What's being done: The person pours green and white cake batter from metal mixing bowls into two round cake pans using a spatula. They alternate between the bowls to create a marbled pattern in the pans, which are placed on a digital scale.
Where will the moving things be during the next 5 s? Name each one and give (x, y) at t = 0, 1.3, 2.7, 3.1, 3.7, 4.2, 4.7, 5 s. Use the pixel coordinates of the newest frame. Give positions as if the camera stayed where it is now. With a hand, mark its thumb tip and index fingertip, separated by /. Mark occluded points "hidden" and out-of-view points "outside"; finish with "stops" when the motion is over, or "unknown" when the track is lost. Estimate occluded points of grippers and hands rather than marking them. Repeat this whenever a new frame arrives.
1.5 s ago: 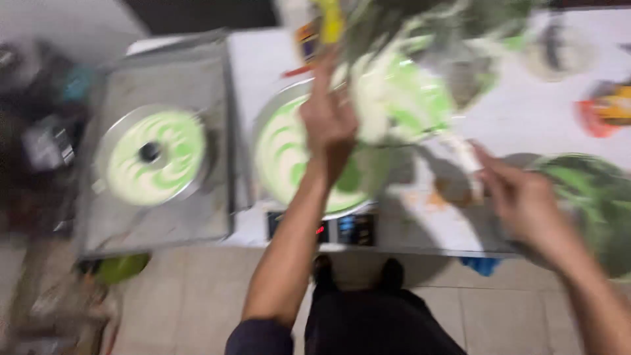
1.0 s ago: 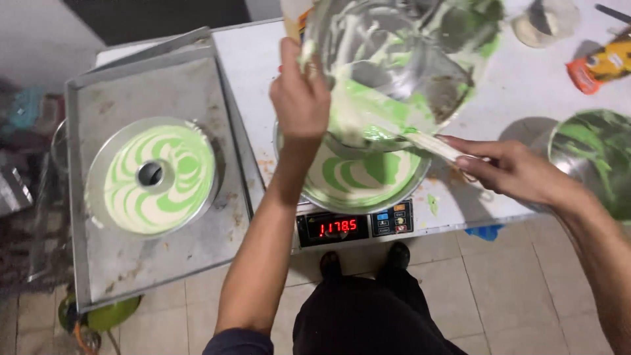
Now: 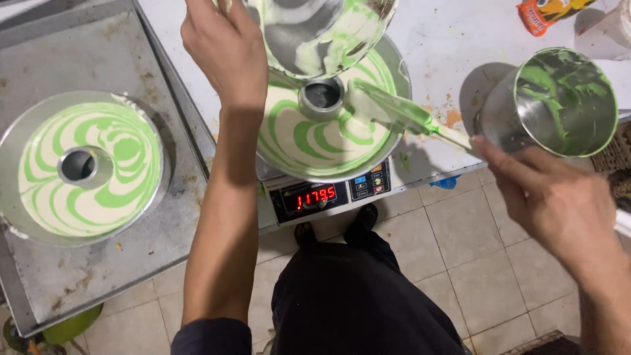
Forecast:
large steel bowl with white batter residue: (314, 18) outside outside outside (593, 69) (571, 98) (504, 98) (504, 98)
green spatula with white handle: (434, 128) (447, 95) (404, 117) (457, 76) outside outside (351, 61) (175, 105)
left hand: (223, 0)/outside outside/(238, 12) (332, 31)/(326, 61) (391, 35)/(384, 57) (504, 64)/(505, 70) (489, 105)/(480, 85) (306, 134)/(254, 100) (220, 151)/(141, 108)
right hand: (497, 164)/(474, 141) (490, 149)/(485, 111) (434, 145)/(408, 125) (482, 112)/(457, 88) outside outside (423, 55)/(400, 38) (205, 95)/(218, 89)

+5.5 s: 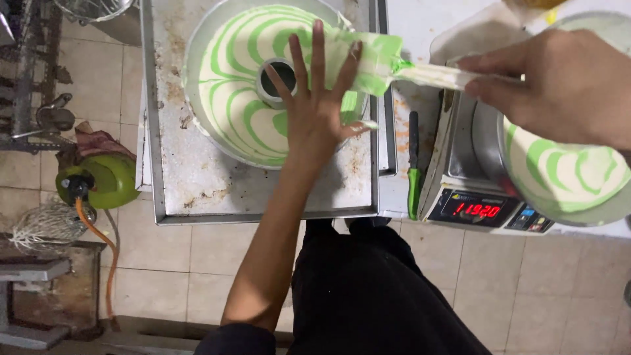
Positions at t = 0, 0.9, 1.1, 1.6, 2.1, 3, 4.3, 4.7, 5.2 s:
green spatula with white handle: (414, 73) (418, 80) (435, 84) outside outside outside outside outside outside
left hand: (379, 123)/(354, 44) (344, 127)/(335, 43) (340, 131)/(322, 49) (466, 180)/(525, 50) (603, 211)/outside (605, 213)/outside outside outside outside
right hand: (475, 81)/(464, 67) (475, 97)/(465, 79) (495, 103)/(486, 90) outside outside outside outside outside outside

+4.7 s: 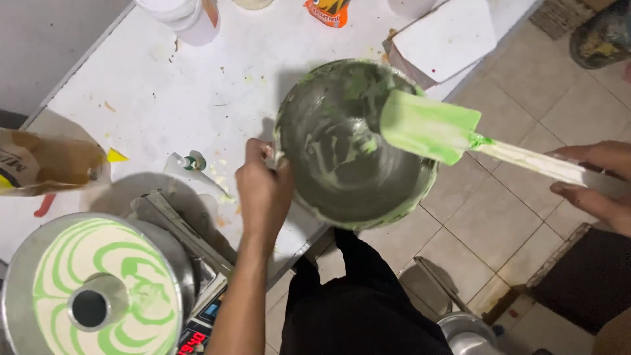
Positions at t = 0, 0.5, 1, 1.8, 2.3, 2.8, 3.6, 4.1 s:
large steel bowl with white batter residue: (355, 143) (296, 56) (270, 79) outside outside outside outside outside
green spatula with white handle: (491, 147) (396, 56) (276, 120) (7, 265) outside outside outside outside
smaller steel bowl with green batter residue: (357, 164) (357, 164) (357, 164) (357, 164) hidden hidden outside hidden
left hand: (278, 163)/(274, 159) (191, 102)/(183, 106) (180, 133)/(171, 155) outside outside outside outside outside
right hand: (556, 189)/(548, 154) (490, 54)/(460, 37) unknown

